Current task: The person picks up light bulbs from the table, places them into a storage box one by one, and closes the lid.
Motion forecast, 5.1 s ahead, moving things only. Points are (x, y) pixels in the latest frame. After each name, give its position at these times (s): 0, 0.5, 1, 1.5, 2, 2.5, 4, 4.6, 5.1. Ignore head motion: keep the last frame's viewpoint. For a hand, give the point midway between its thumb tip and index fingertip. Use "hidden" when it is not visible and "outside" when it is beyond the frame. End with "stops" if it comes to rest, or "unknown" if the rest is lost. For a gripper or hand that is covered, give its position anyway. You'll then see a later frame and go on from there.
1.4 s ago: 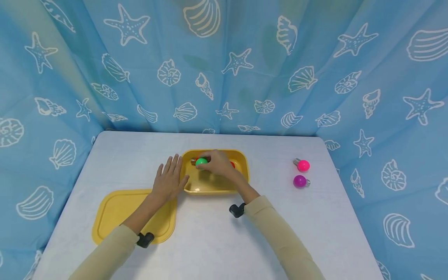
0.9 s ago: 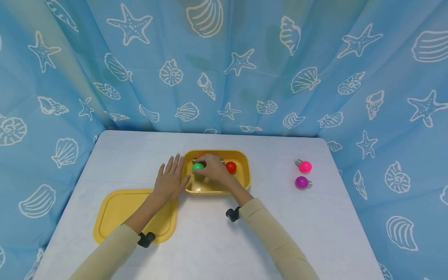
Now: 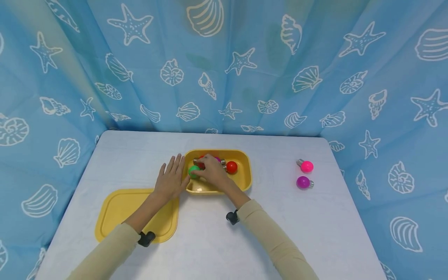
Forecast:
purple light bulb: (303, 183) (303, 183) (303, 183) (303, 183) (303, 183) (303, 183) (293, 177) (271, 169) (249, 165)
right hand: (198, 166) (206, 160) (228, 159) (258, 163) (284, 168) (302, 177) (293, 173) (272, 166) (250, 162)

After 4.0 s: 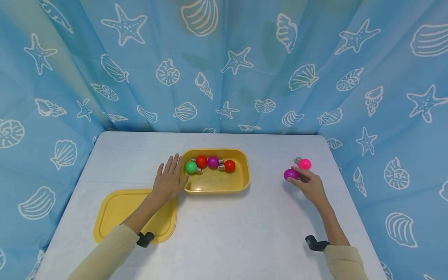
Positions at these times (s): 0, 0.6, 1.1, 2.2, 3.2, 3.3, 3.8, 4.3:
purple light bulb: (290, 175) (269, 168) (247, 164) (212, 172) stops
right hand: (291, 171) (269, 165) (247, 161) (214, 169) stops

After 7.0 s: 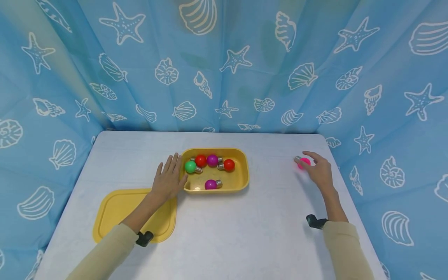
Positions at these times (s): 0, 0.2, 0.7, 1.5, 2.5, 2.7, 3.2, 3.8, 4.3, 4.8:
pink light bulb: (304, 163) (304, 163) (304, 163) (303, 162) (278, 153) (273, 153) (257, 158) (240, 170) (234, 173) (228, 175)
right hand: (302, 155) (303, 157) (302, 158) (304, 160) (281, 153) (276, 152) (261, 158) (244, 170) (237, 172) (232, 174)

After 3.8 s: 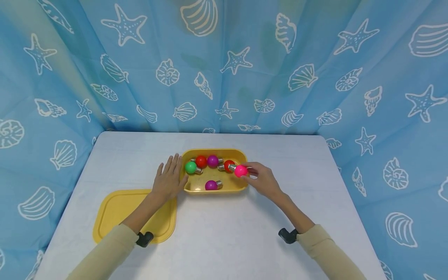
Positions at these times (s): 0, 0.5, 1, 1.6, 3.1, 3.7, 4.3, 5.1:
pink light bulb: (240, 170) (234, 173) (228, 176) (228, 177) (229, 181) stops
right hand: (244, 170) (238, 173) (232, 175) (231, 176) (231, 176) (222, 181) (206, 199) (195, 215)

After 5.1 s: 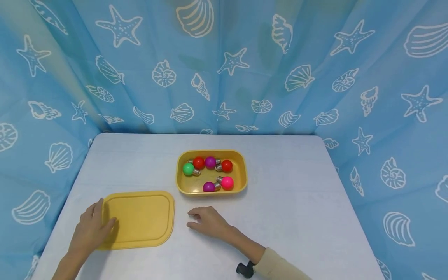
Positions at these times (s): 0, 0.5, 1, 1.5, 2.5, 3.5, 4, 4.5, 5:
yellow box lid: (134, 220) (134, 219) (134, 220) (133, 219) (135, 210) (159, 191) (180, 179) (200, 172) (210, 171)
left hand: (117, 206) (109, 215) (109, 219) (107, 216) (111, 218) (137, 198) (156, 186) (176, 178) (187, 177)
right hand: (193, 217) (186, 219) (178, 219) (176, 217) (178, 209) (199, 193) (218, 185) (235, 179) (243, 178)

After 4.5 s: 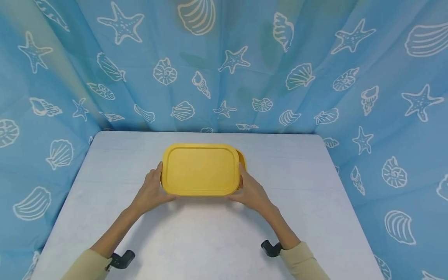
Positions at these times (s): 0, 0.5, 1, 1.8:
yellow box lid: (201, 170) (211, 170) stops
left hand: (176, 176) (188, 175) stops

